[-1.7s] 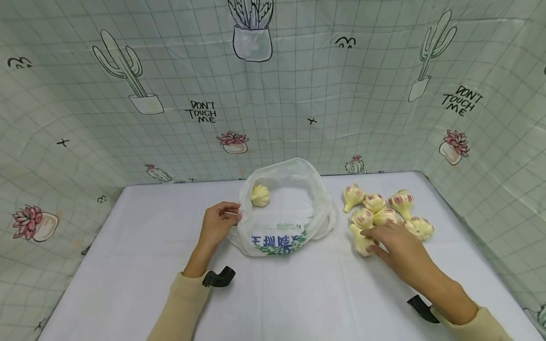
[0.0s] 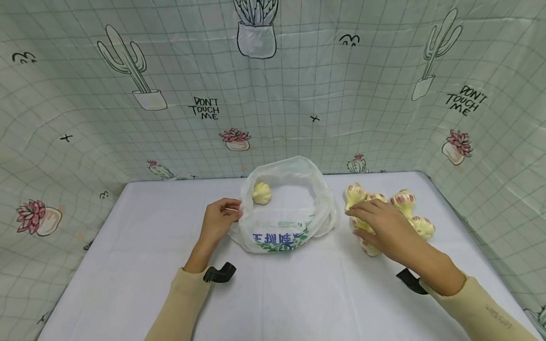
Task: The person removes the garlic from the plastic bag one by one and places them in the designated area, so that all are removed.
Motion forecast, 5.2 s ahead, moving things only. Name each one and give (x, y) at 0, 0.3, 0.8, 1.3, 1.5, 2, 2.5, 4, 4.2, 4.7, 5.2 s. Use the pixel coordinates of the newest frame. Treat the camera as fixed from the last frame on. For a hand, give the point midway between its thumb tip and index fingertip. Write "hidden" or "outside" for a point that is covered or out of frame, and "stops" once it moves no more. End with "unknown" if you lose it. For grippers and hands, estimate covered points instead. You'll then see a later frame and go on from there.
pale yellow garlic bulb: (262, 193) (262, 193) (262, 193) (262, 193) (262, 193) (262, 193) (261, 193) (268, 197) (274, 198) (301, 208) (324, 217)
right hand: (350, 223) (329, 212) (299, 201) (281, 195) (278, 194) (271, 193) (265, 193) (268, 199) (275, 199) (303, 208) (326, 215)

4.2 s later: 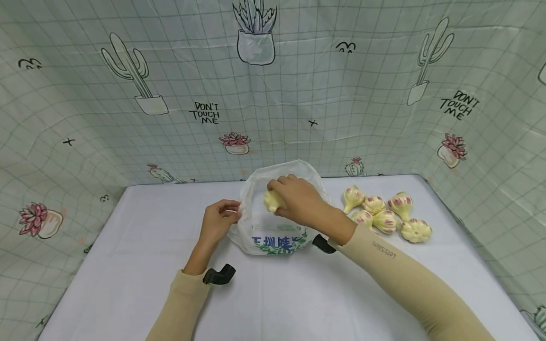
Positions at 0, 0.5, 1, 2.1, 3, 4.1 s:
pale yellow garlic bulb: (273, 200) (300, 210) (323, 219) (365, 232) (400, 241) (403, 247)
right hand: (274, 202) (301, 210) (325, 217) (365, 231) (397, 243) (398, 247)

